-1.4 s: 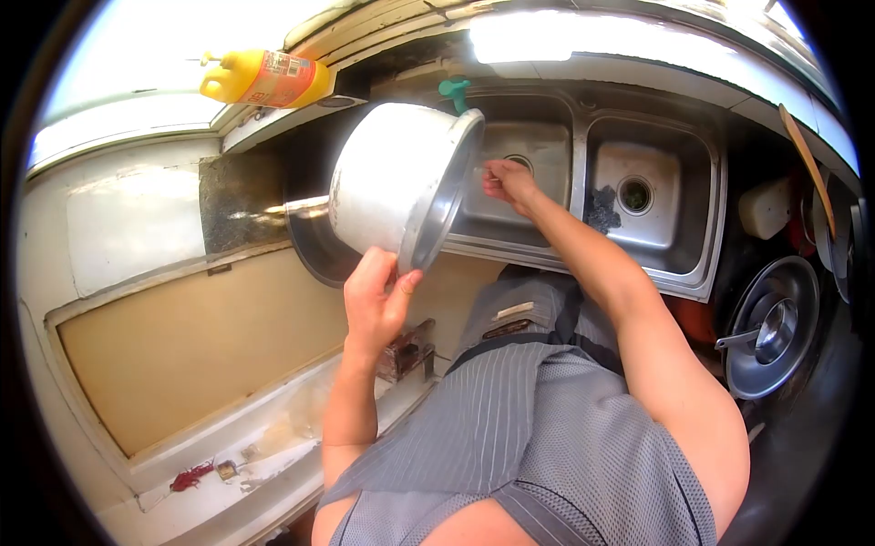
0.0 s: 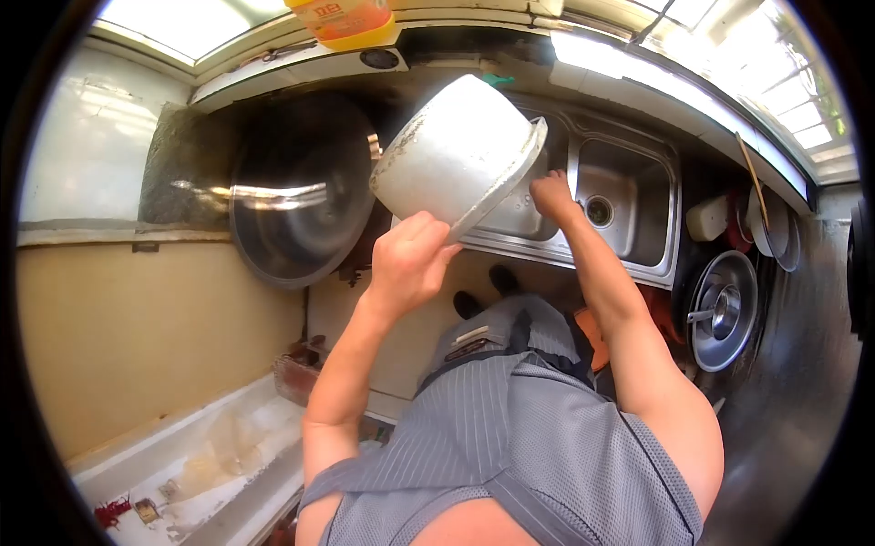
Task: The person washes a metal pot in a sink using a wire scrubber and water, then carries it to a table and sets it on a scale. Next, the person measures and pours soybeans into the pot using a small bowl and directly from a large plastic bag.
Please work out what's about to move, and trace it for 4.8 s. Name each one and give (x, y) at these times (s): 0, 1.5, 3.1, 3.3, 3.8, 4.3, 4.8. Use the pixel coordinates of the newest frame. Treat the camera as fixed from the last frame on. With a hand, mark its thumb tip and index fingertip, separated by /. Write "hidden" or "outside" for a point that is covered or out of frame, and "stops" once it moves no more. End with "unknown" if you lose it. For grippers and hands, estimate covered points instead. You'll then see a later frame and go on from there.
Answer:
metal pot: (458, 160) (361, 476) outside outside outside outside (222, 532)
left hand: (451, 247)/(440, 243) (354, 484)/(357, 478) outside outside outside outside (229, 537)/(230, 537)
right hand: (522, 188)/(523, 185) (346, 331)/(344, 330) (343, 513)/(342, 511) (335, 520)/(336, 518) (299, 523)/(298, 522) (276, 515)/(274, 517) (216, 511)/(222, 512)

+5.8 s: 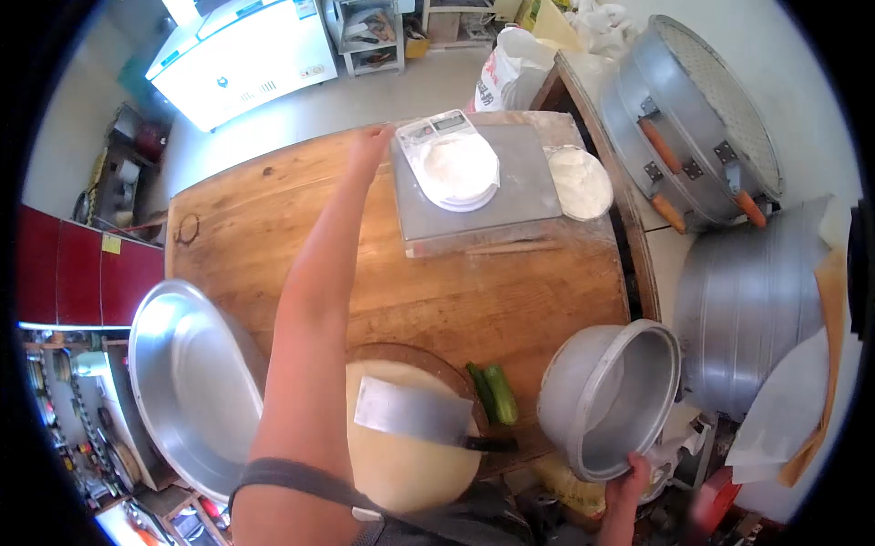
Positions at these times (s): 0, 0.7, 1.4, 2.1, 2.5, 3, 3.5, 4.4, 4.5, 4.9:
metal pot: (612, 399) (586, 350) (585, 377) (608, 406) (625, 427) (537, 191) (497, 170) stops
small white kitchen scale: (448, 161) (436, 170) (498, 129) (556, 205) (579, 280) stops
left hand: (392, 130)/(387, 136) (385, 163)/(382, 170) (446, 147)/(443, 145) (504, 232)/(502, 229) (547, 300)/(543, 297) (516, 327)/(508, 316) (521, 506)/(529, 495) (390, 517)/(391, 500) (366, 514)/(366, 498) outside/(426, 536)
right hand: (635, 457)/(633, 444) (620, 417)/(615, 410) (614, 438)/(612, 432) (636, 460)/(634, 452) (654, 480)/(654, 470) (597, 258)/(583, 254) (561, 333)/(543, 342) outside outside/(465, 542) (480, 537)/(482, 533)

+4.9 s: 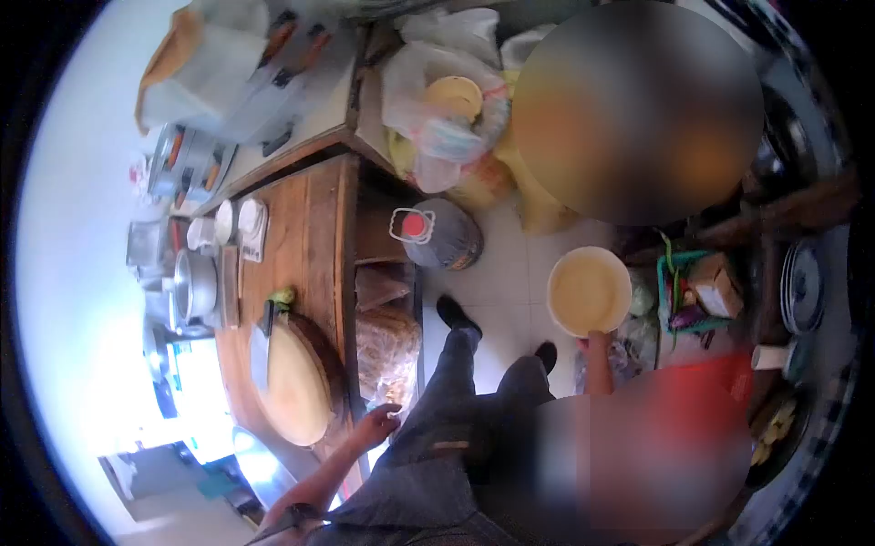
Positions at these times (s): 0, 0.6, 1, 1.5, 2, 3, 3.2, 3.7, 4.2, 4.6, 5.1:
white plastic bucket: (589, 292) (198, 272) (178, 364) (203, 354) (202, 363) stops
small yellow bowl: (454, 100) (454, 100) (454, 100) (454, 100) (454, 100) (438, 83) (425, 86) (444, 91) (438, 100) stops
translucent plastic bag of soybeans: (444, 116) (444, 116) (444, 116) (444, 116) (425, 112) (405, 80) (397, 70) (400, 45) (422, 45) (401, 71) (403, 94)
left hand: (397, 422)/(397, 409) (206, 336)/(201, 318) (194, 398)/(200, 393) (200, 379)/(208, 376) (239, 245)/(253, 244) (374, 119)/(376, 117) (372, 108)/(374, 104) (390, 70)/(389, 61) (447, 53)/(452, 44) (365, 123)/(362, 117) (361, 151)/(359, 144)
right hand: (592, 329)/(594, 324) (239, 272)/(245, 240) (219, 304)/(220, 295) (292, 251)/(300, 249) (440, 135)/(445, 142) (453, 85)/(456, 86) (440, 85)/(443, 86) (447, 97)/(452, 97) (457, 112)/(457, 116) (449, 104)/(448, 107) (457, 102)/(455, 101)

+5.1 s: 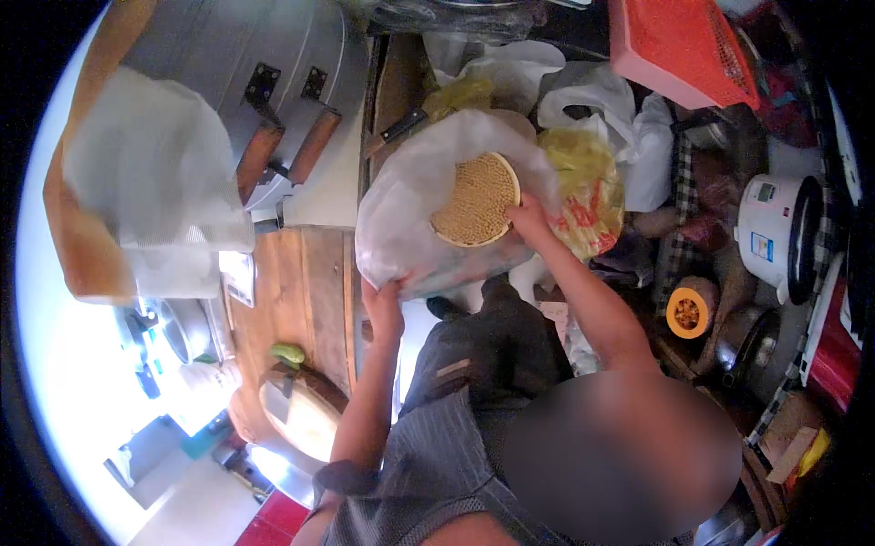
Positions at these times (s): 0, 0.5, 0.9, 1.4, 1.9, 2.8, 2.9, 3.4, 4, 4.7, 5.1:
small yellow bowl: (477, 199) (495, 251) (505, 239) (518, 248) (440, 306) (294, 320) (291, 321) (293, 318) (297, 313) stops
translucent plastic bag of soybeans: (448, 205) (457, 223) (455, 194) (451, 183) (470, 215) stops
left hand: (394, 283)/(387, 261) (407, 298)/(400, 283) (392, 233)/(386, 224) (406, 241)/(389, 241) (363, 304)/(365, 295) (199, 365)/(197, 365) (199, 366)/(196, 368) (196, 357)/(199, 356) (195, 337)/(198, 331) stops
right hand: (505, 206)/(500, 196) (528, 267)/(525, 261) (539, 261)/(536, 255) (556, 272)/(553, 261) (499, 311)/(498, 302) (330, 320)/(329, 309) (326, 321)/(325, 310) (325, 319)/(327, 307) (329, 315)/(335, 309) stops

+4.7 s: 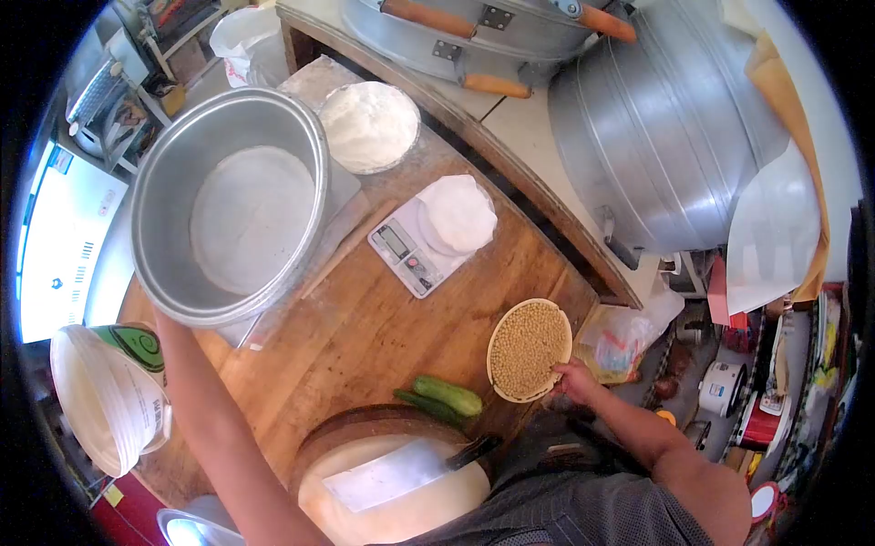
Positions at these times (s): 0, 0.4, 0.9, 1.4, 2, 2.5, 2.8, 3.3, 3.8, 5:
translucent plastic bag of soybeans: (629, 334) (629, 334) (629, 334) (629, 334) (632, 320) (681, 335) (707, 334) (691, 333) (682, 323) (672, 329)
left hand: (162, 243)/(171, 237) (160, 249)/(169, 243) (182, 367)/(183, 362) (596, 399)/(591, 388) (665, 315)/(678, 301) (701, 283)/(699, 278) (714, 306)/(713, 296) (673, 365)/(670, 348) (676, 348)/(672, 334) (662, 361)/(653, 341)
right hand: (555, 366)/(548, 358) (553, 366)/(546, 360) (551, 365)/(541, 365) (610, 377)/(595, 393) (617, 357)/(607, 352) (697, 369)/(694, 364) (739, 333)/(735, 328) (728, 301)/(729, 288) (706, 319)/(721, 304) (705, 337)/(713, 324)

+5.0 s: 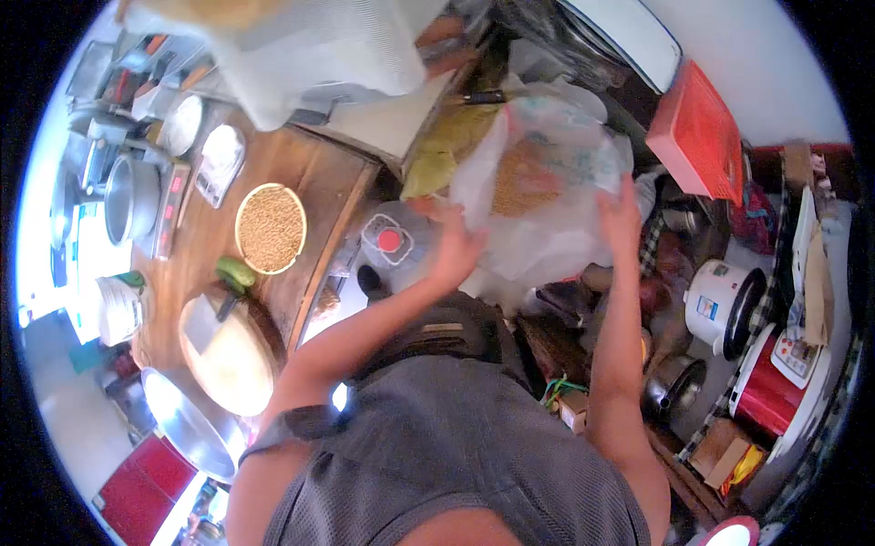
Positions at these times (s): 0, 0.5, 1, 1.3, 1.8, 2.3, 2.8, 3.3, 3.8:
small yellow bowl: (271, 228) (271, 228) (270, 229) (203, 222) (99, 193) (94, 213) (133, 229) (608, 199) (534, 169)
left hand: (482, 233)/(460, 203) (386, 285)/(390, 270) (251, 361)/(266, 342) (236, 360)/(245, 339) (225, 356)/(227, 335) (221, 354)/(222, 335) (242, 323)/(252, 304) (445, 225)/(427, 191) (485, 195)/(473, 174)
right hand: (605, 197)/(627, 176) (337, 205)/(346, 198) (305, 225)/(306, 221) (235, 214)/(236, 209) (105, 181)/(106, 177) (101, 202)/(102, 199) (167, 230)/(173, 212) (600, 257)/(608, 253) (542, 183)/(541, 183)

